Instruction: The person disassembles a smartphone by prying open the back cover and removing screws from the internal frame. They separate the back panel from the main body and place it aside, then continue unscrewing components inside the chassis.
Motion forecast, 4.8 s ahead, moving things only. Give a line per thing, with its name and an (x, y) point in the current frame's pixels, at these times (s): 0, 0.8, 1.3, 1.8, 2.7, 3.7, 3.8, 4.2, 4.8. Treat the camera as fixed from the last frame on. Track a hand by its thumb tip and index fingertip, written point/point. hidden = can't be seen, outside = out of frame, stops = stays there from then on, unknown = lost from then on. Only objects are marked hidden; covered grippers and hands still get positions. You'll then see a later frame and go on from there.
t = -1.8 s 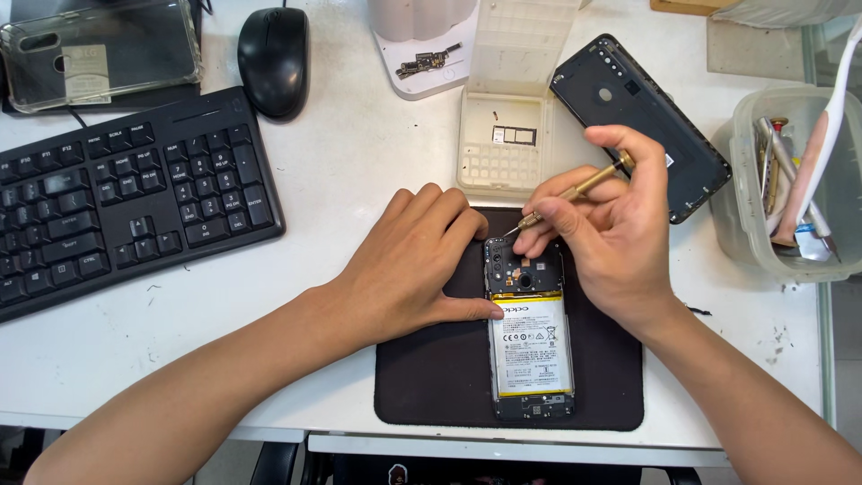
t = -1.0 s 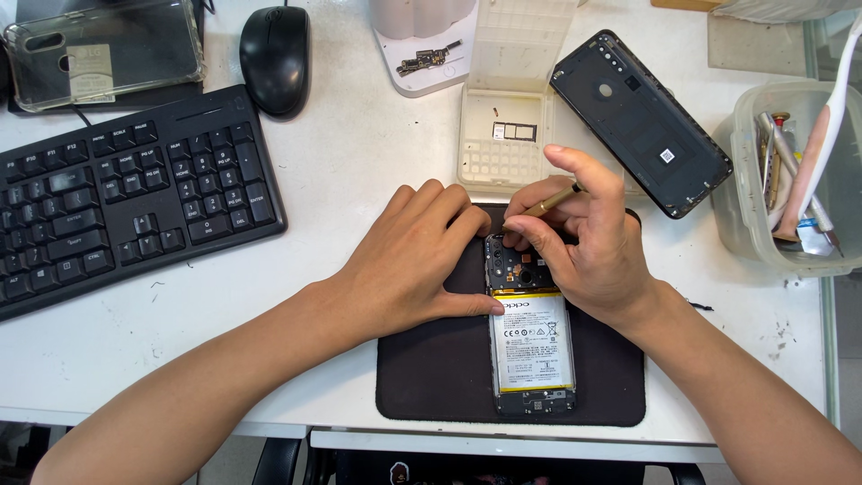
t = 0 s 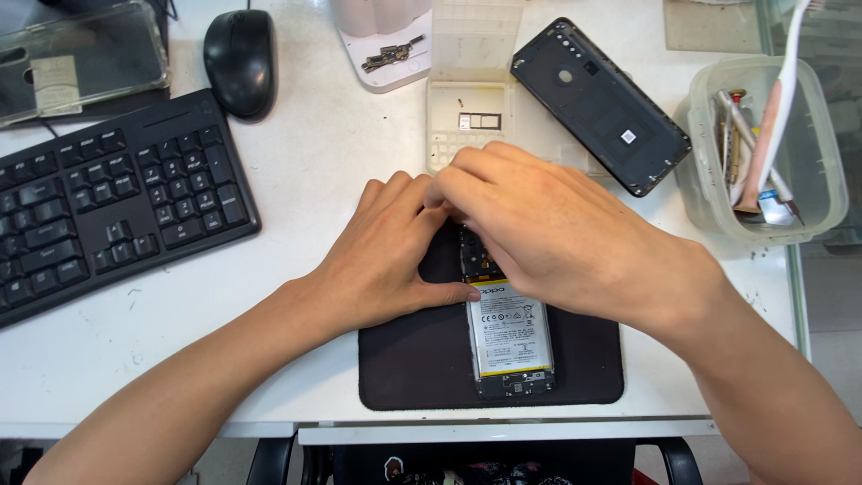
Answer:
gold precision screwdriver: hidden hidden (517, 191) (541, 186) hidden (522, 208) (513, 218) (531, 204) (538, 202)
left hand: (470, 311)/(459, 215) (476, 312)/(461, 223) (472, 249)/(465, 215) (468, 236)/(458, 229) (466, 231)/(456, 226) (469, 220)/(453, 228) (469, 222)/(453, 225) (465, 231)/(465, 220) (472, 242)/(471, 232)
right hand: (465, 230)/(456, 199) (471, 233)/(455, 160) (499, 210)/(493, 125) (514, 207)/(520, 120) (488, 234)/(528, 224) (498, 227)/(488, 164) (509, 236)/(487, 170) (521, 228)/(504, 159) (523, 223)/(517, 155)

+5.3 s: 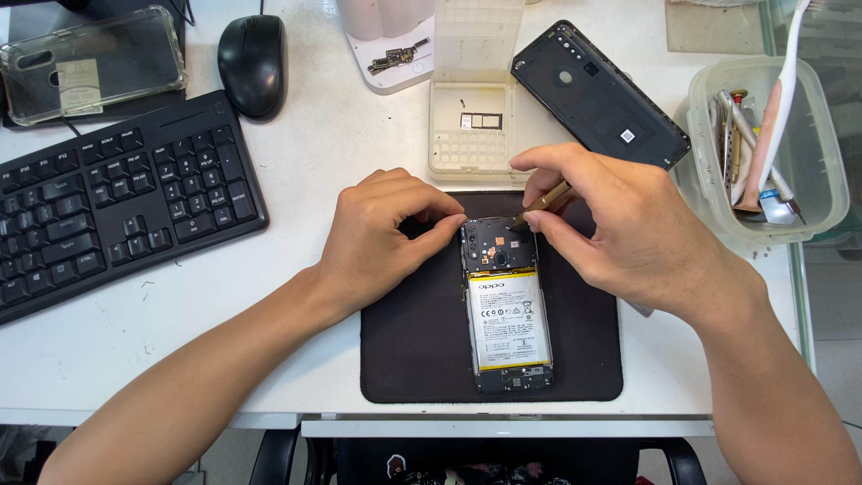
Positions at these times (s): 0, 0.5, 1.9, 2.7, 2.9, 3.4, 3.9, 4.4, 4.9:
gold precision screwdriver: (547, 202) hidden (552, 197) (570, 184) (571, 186) (563, 188) (551, 193) (537, 198) (545, 191)
right hand: (533, 221)/(521, 168) (501, 235)/(537, 223) (527, 218)/(525, 165) (537, 203)/(539, 148) (543, 206)/(543, 156) (536, 210)/(533, 161) (528, 214)/(499, 190) (531, 213)/(501, 135) (520, 214)/(514, 131)

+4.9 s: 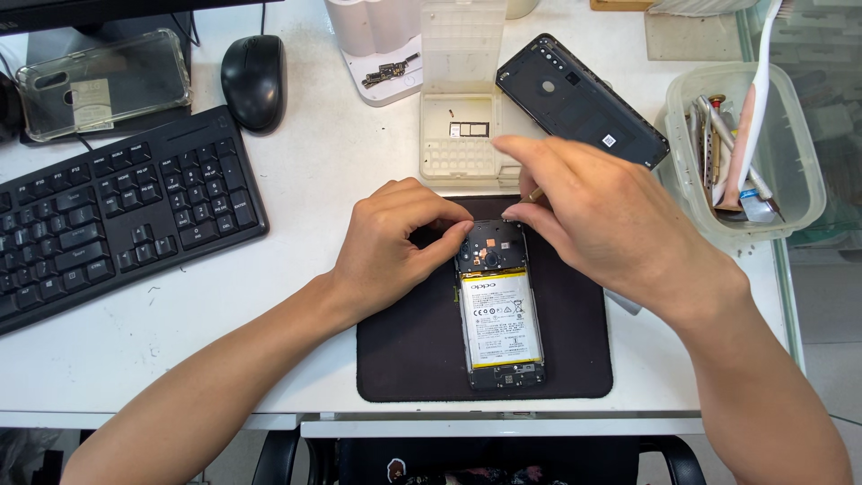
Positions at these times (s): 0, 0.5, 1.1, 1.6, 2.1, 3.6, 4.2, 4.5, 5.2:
gold precision screwdriver: (535, 195) (548, 192) (546, 196) (525, 209) hidden (532, 200) (530, 198) (526, 202) (589, 151)
left hand: (466, 233)/(464, 224) (476, 239)/(472, 227) (470, 237)/(468, 227) (455, 217)/(455, 208) (457, 224)/(453, 215) (456, 228)/(457, 217) (465, 237)/(471, 223) (470, 237)/(473, 225) (468, 93)/(468, 96)
right hand: (512, 218)/(503, 140) (525, 215)/(523, 113) (520, 214)/(511, 130) (502, 231)/(484, 166) (473, 245)/(484, 225) (513, 224)/(498, 159) (517, 218)/(506, 154) (508, 222)/(492, 163) (561, 159)/(574, 88)

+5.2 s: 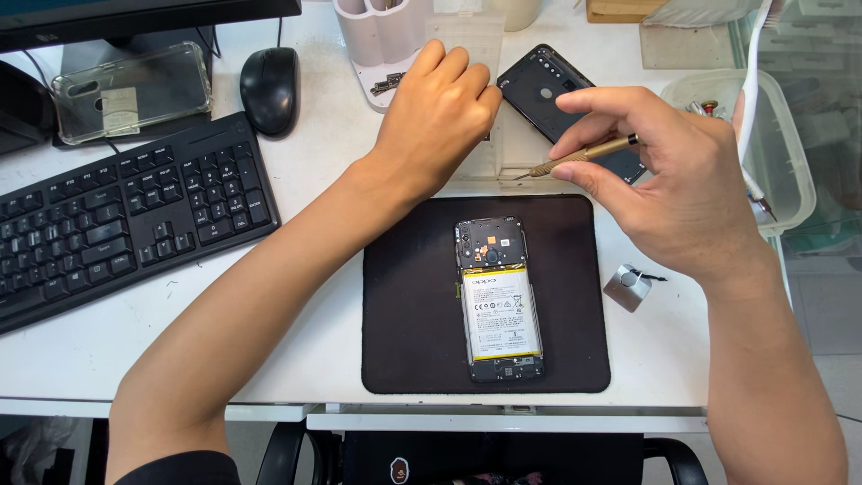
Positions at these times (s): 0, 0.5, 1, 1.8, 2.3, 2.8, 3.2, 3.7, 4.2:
gold precision screwdriver: (579, 156) (589, 154) (552, 194) (493, 222) hidden hidden hidden hidden hidden
left hand: (470, 107)/(470, 110) (465, 117)/(467, 114) (447, 200)/(446, 181) (464, 297)/(451, 229) (462, 297)/(445, 239) (490, 300)/(466, 230) (480, 306)/(475, 228) (478, 305)/(476, 219) (479, 303)/(476, 227)
right hand: (555, 164)/(564, 99) (562, 168)/(575, 105) (535, 211)/(529, 143) (484, 237)/(464, 189) (448, 238)/(466, 228) (458, 243)/(476, 228) (456, 246)/(463, 223) (468, 262)/(429, 197) (473, 262)/(447, 180)

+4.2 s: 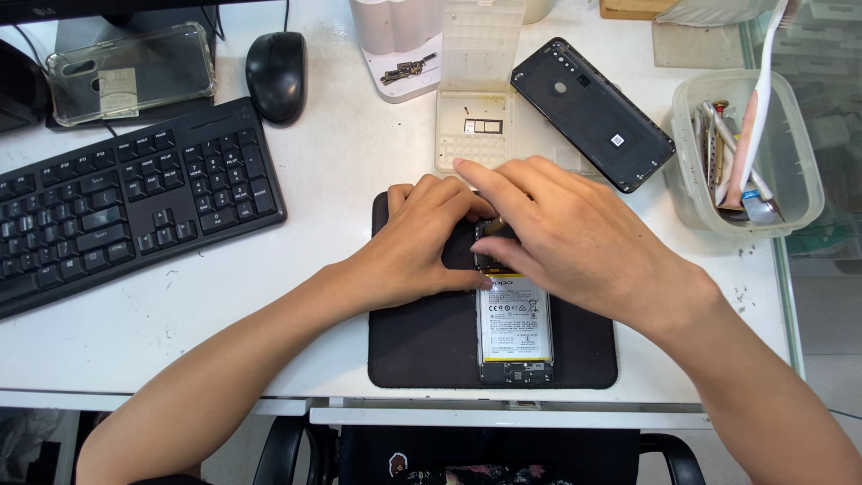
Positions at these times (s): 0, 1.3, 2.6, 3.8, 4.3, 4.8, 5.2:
gold precision screwdriver: hidden (525, 235) (502, 250) (543, 236) (540, 246) stops
left hand: (489, 294)/(487, 218) (478, 251)/(466, 244) (472, 259)/(472, 251) (477, 247)/(476, 244) (478, 254)/(476, 248) (483, 276)/(477, 267) (483, 272)/(479, 264)
right hand: (487, 252)/(463, 168) (503, 259)/(493, 216) (497, 281)/(473, 207) (526, 256)/(504, 195) (519, 265)/(511, 220) (506, 284)/(473, 230) (518, 278)/(482, 215)

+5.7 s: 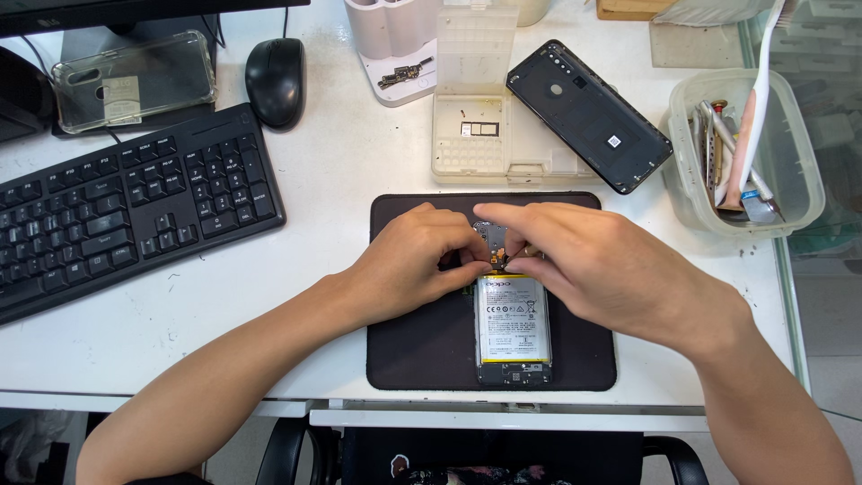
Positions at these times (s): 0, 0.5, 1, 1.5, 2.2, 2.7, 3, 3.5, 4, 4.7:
gold precision screwdriver: (525, 252) (529, 240) (551, 237) (551, 236) (526, 248) (531, 252) (547, 245) (553, 235) (569, 227) (573, 237)
right hand: (516, 272)/(488, 210) (518, 262)/(496, 194) (531, 259)/(512, 205) (529, 258)/(516, 207) (518, 266)/(488, 210) (525, 266)/(495, 204) (533, 269)/(511, 195) (536, 253)/(531, 180) (545, 250)/(536, 183) (551, 259)/(539, 211)

